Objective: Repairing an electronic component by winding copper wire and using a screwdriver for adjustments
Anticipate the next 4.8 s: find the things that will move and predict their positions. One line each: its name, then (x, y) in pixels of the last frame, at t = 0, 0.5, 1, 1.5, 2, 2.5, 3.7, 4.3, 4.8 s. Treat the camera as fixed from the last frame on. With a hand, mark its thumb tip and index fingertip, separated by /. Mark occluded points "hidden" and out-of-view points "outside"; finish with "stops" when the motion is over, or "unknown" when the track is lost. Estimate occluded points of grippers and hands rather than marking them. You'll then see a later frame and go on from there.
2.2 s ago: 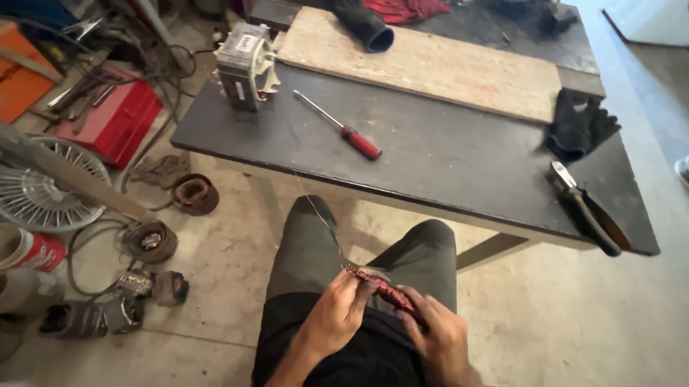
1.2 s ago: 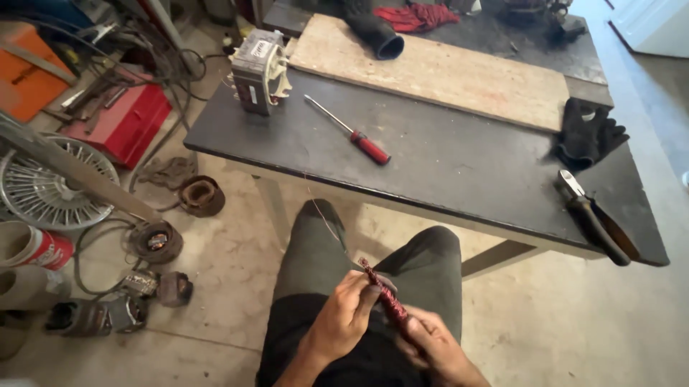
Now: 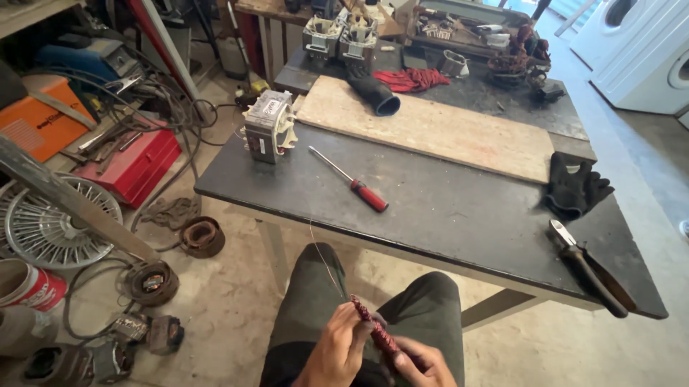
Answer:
wound copper wire bundle: (379, 335) (404, 296) (453, 214) (461, 189) (435, 184) (410, 167) stops
red-handled screwdriver: (355, 185) (355, 185) (355, 185) (355, 185) (355, 185) (355, 160) (432, 103) stops
left hand: (369, 324)/(382, 326) (400, 292)/(406, 296) (423, 244)/(421, 222) (398, 209)/(383, 177) (366, 235)/(368, 221) (343, 263)/(348, 252) (295, 244)/(297, 234) (277, 247)/(279, 239) (269, 257)/(272, 249)
right hand: (395, 356)/(383, 347) (431, 323)/(405, 318) (467, 250)/(472, 235) (480, 228)/(484, 217) (455, 211)/(451, 198) (366, 150)/(351, 148) (296, 165)/(306, 148) (285, 143)/(290, 141) (366, 114)/(366, 112)

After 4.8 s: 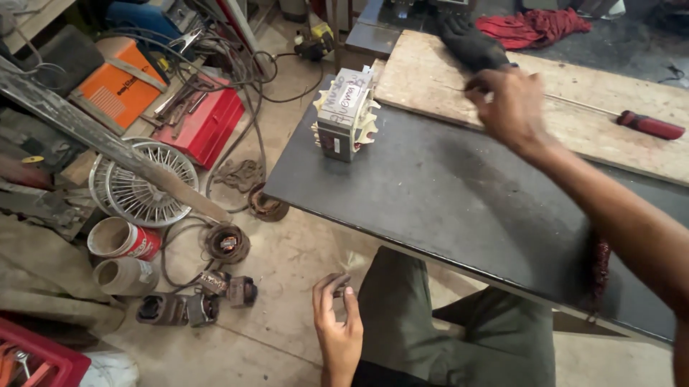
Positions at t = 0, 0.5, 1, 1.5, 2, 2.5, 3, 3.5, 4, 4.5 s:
left hand: (346, 289)/(348, 279) (359, 290)/(362, 280) (348, 293)/(352, 283) (347, 297)/(353, 287) (361, 293)/(365, 284) (356, 306)/(362, 294) (362, 297)/(368, 288) (358, 298)/(364, 287) (367, 299)/(374, 290) (365, 296)/(371, 286)
right hand: (471, 95)/(471, 91) (445, 137)/(424, 109) (390, 152)/(395, 146) (402, 102)/(421, 115) (566, 114)/(554, 84) (387, 152)/(392, 126) (368, 129)/(388, 136) (512, 114)/(532, 116) (392, 154)/(385, 124) (377, 138)/(396, 140)

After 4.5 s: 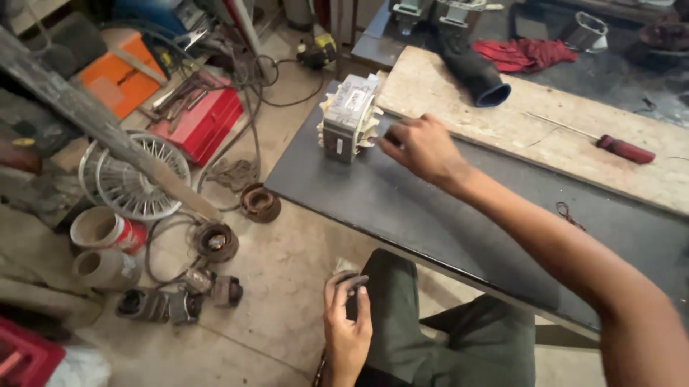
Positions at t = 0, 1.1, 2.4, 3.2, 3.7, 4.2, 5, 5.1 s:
left hand: (360, 290)/(366, 282) (332, 293)/(337, 283) (347, 292)/(349, 283) (349, 292)/(352, 282) (334, 293)/(338, 282) (355, 291)/(359, 282) (351, 290)/(355, 281) (345, 291)/(348, 281)
right hand: (379, 142)/(396, 145) (362, 145)/(374, 151) (528, 141)/(547, 129) (373, 143)/(396, 149) (400, 110)/(419, 126) (500, 131)/(513, 102) (376, 129)/(393, 146) (377, 122)/(387, 139)

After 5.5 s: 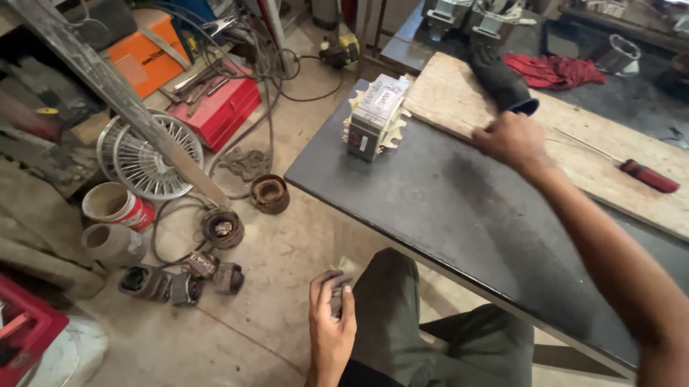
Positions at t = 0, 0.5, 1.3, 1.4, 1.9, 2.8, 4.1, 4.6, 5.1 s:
wound copper wire bundle: (641, 271) (641, 271) (641, 271) (641, 271) (641, 271) (641, 271) hidden outside outside
left hand: (345, 288)/(349, 279) (368, 291)/(372, 282) (356, 289)/(360, 280) (354, 288)/(356, 278) (343, 287)/(346, 278) (441, 318)/(445, 310) outside outside outside
right hand: (477, 132)/(489, 149) (500, 162)/(508, 102) (418, 165)/(424, 162) (410, 159)/(422, 159) (452, 123)/(469, 137) outside outside outside outside

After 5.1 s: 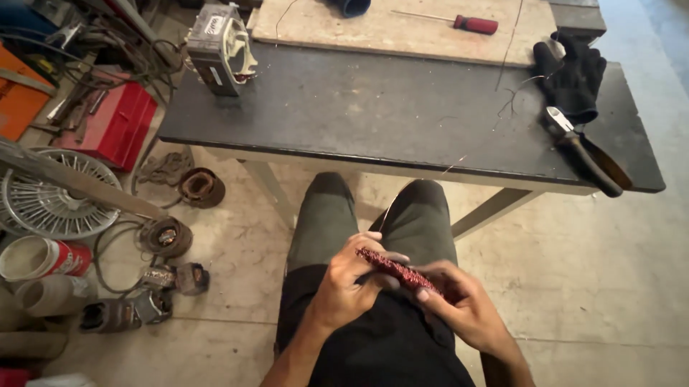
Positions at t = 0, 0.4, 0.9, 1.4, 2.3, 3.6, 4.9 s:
wound copper wire bundle: (401, 273) (400, 283) (403, 279) (408, 287) (409, 282) (406, 288) (406, 271)
left hand: (399, 275)/(406, 262) (396, 289)/(407, 273) (399, 285)/(404, 265) (403, 291)/(409, 273) (397, 278)/(403, 267) (389, 275)/(400, 273) (388, 266)/(396, 258)
right hand: (418, 295)/(414, 277) (423, 300)/(415, 279) (419, 291)/(423, 271) (422, 294)/(412, 291) (406, 296)/(424, 279) (420, 288)/(398, 288) (405, 283)/(422, 268)

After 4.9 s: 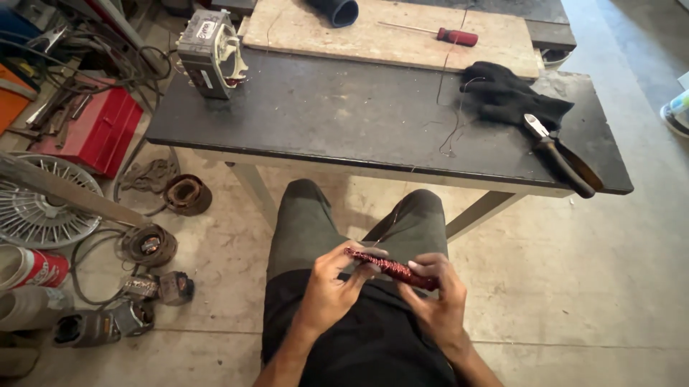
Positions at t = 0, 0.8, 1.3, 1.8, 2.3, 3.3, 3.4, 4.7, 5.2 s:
wound copper wire bundle: (394, 270) (384, 281) (380, 282) (380, 276) (381, 285) (384, 283) (386, 281) (383, 269) (379, 261)
left hand: (377, 263)/(384, 256) (366, 266)/(377, 260) (362, 267)/(373, 259) (362, 267)/(371, 257) (360, 262)/(372, 261) (366, 269)/(378, 263) (368, 269)/(379, 262) (369, 263)/(378, 257) (368, 262)/(375, 253)
right hand: (393, 282)/(409, 268) (403, 278)/(395, 306) (398, 289)/(385, 293) (400, 282)/(391, 283) (396, 292)/(383, 300) (409, 284)/(385, 295) (401, 287)/(387, 290) (386, 288)/(397, 267) (387, 281)/(400, 268)

